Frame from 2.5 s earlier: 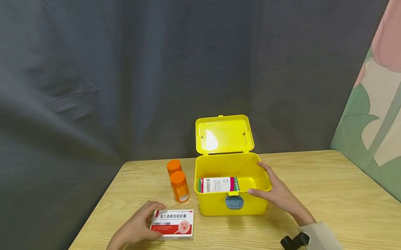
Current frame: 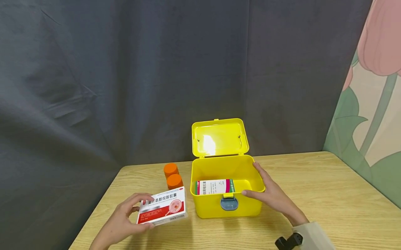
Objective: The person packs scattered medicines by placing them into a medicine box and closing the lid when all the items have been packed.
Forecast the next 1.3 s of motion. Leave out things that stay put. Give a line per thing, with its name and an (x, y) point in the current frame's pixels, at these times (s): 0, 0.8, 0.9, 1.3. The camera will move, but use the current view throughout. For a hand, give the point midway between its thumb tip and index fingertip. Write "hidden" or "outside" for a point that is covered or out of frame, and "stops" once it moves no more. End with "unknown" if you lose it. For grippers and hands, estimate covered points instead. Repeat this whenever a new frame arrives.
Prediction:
red and white medicine carton: (162, 207) (177, 190) (180, 189) hidden
left hand: (159, 212) (172, 196) (175, 195) unknown

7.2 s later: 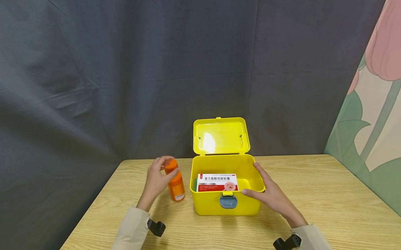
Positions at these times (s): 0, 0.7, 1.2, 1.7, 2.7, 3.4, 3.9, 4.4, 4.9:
orange pill bottle: (177, 186) (177, 186) (176, 186) (176, 186) (177, 186) (175, 185) (173, 183) (171, 179) (172, 170)
left hand: (181, 164) (180, 175) (181, 178) (182, 178) (182, 177) (181, 176) (179, 173) (178, 169) (179, 161)

